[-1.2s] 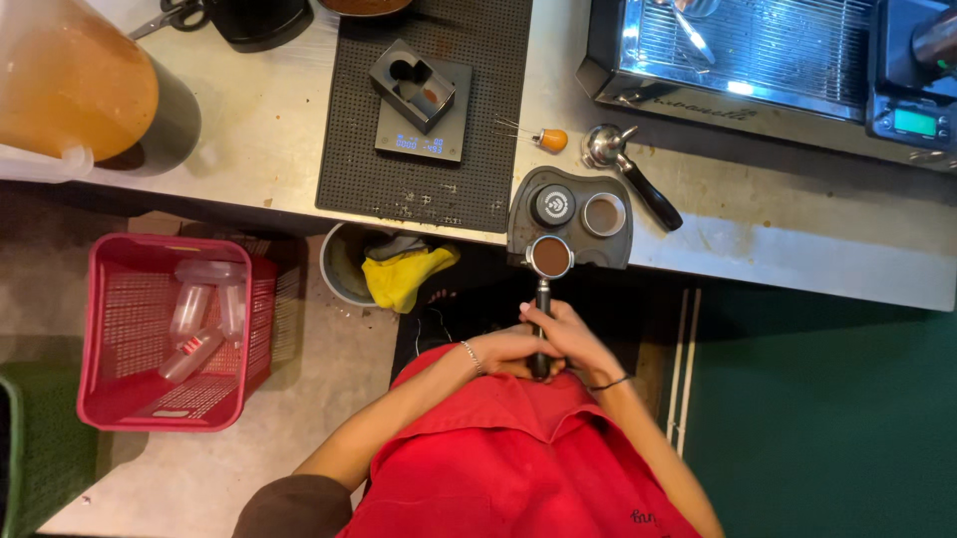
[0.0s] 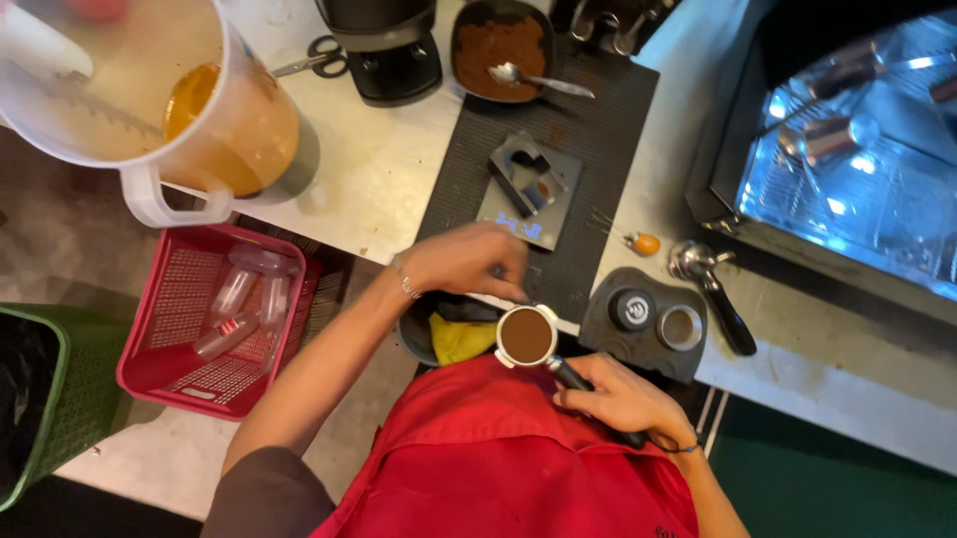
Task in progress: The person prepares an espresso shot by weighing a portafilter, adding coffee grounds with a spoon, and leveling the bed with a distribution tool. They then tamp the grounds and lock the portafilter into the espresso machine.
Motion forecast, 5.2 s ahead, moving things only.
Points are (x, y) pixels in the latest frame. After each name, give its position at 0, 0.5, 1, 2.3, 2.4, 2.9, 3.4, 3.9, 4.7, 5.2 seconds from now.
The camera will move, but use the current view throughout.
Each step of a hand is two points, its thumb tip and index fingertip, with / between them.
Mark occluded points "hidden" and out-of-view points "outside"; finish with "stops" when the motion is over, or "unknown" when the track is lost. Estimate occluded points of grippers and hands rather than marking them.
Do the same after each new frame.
black-handled portafilter filled with coffee grounds: (550, 362) (432, 144) (376, 54) (503, 169) (550, 236) (912, 366) outside outside outside outside
left hand: (524, 305)/(513, 300) (463, 237)/(469, 261) (487, 258)/(469, 273) (462, 221)/(441, 193) (536, 224)/(494, 160) (890, 423)/(910, 400) outside outside outside outside
right hand: (558, 398)/(577, 402) (438, 193)/(449, 212) (380, 92)/(391, 109) (492, 227)/(501, 236) (533, 281)/(540, 286) (791, 420)/(795, 434) outside outside outside outside

